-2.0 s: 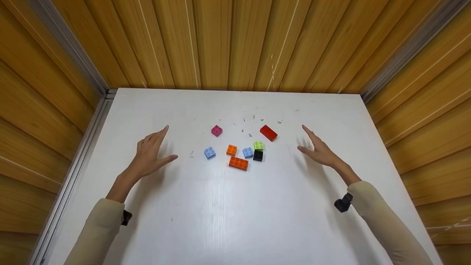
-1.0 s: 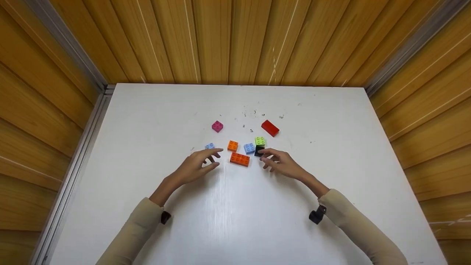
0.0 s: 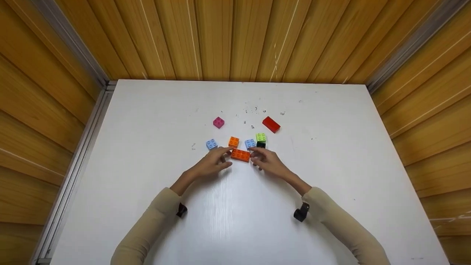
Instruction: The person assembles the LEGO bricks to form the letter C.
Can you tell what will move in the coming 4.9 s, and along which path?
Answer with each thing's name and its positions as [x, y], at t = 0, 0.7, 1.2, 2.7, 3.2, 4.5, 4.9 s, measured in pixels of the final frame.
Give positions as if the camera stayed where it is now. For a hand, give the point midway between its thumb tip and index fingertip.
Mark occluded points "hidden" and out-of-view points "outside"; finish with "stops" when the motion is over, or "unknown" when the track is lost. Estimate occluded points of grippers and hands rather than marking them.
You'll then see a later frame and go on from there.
black square LEGO brick: [261, 146] [261, 146] [261, 146] [261, 151] [259, 158] [251, 161] [251, 161]
left hand: [236, 158] [237, 165] stops
right hand: [254, 157] [252, 164] [252, 168] [264, 155] [261, 160] [253, 165] [253, 166]

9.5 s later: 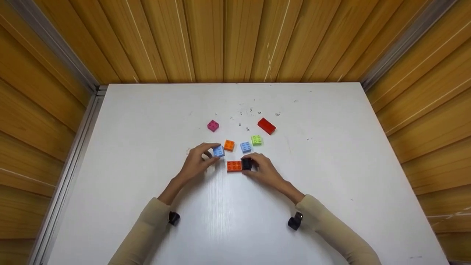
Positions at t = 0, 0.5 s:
light blue square LEGO brick: [219, 151] [226, 160]
left hand: [224, 154] [231, 162]

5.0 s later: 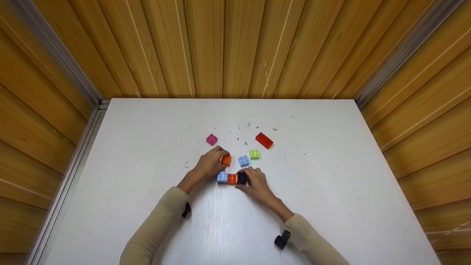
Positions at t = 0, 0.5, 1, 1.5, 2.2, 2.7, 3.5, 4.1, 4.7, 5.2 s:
orange square LEGO brick: [226, 160] [221, 158] [221, 170] [222, 175] stops
light blue square LEGO brick: [244, 160] [244, 160] [244, 160] [244, 160] [244, 160] [244, 160] [244, 160] [243, 161] [227, 157] [227, 156]
left hand: [232, 163] [228, 162] [228, 173] [228, 177] [229, 178] [230, 178] [223, 159] [243, 161] [224, 162] [229, 159]

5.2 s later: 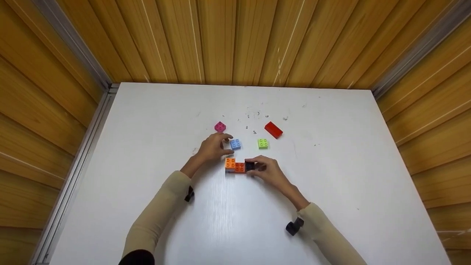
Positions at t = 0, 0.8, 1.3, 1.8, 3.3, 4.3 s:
light blue square LEGO brick: [235, 144] [230, 145] [229, 144] [229, 157] [230, 161] [231, 161]
left hand: [237, 148] [234, 147] [231, 147] [234, 160] [236, 167] [220, 148]

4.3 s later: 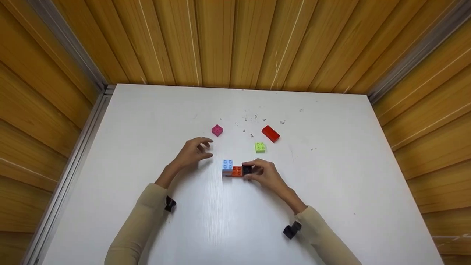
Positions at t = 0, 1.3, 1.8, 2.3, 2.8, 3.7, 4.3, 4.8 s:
magenta square LEGO brick: [217, 130] [224, 152] [225, 153] [232, 153] [228, 162] stops
left hand: [217, 151] [227, 157] [228, 156] [235, 157] [232, 165] stops

